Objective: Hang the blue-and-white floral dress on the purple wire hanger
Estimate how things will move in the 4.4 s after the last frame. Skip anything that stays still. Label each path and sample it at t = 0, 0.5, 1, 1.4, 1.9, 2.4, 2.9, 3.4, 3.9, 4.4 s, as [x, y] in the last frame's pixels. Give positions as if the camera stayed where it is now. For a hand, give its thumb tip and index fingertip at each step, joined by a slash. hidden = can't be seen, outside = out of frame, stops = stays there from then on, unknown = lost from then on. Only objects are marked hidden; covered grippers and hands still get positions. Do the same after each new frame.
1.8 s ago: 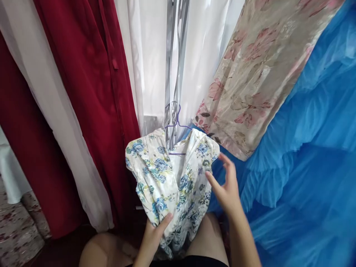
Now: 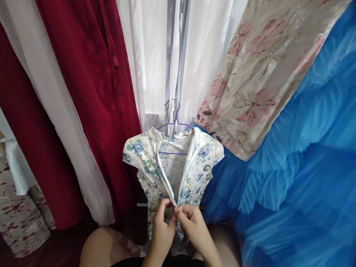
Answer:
blue-and-white floral dress: [172, 185] [168, 175] [171, 181] [175, 173] [174, 169] [183, 171] [191, 174] [199, 203] [173, 231] [184, 231]
left hand: [175, 209]/[175, 205] [177, 212]/[176, 219] [166, 168]/[168, 155] [180, 140]/[183, 140] [143, 117]/[141, 116] [145, 160]/[143, 160] [165, 179]/[166, 181] [197, 187]/[200, 190] [201, 204]/[208, 190] [141, 223]/[141, 223]
right hand: [174, 207]/[176, 223] [184, 138]/[181, 148] [182, 142]/[179, 152] [183, 142]/[184, 153] [180, 159]/[182, 167] [195, 166]/[197, 171] [203, 178]/[205, 180] [213, 197]/[210, 197] [172, 222]/[172, 221] [210, 203]/[203, 206]

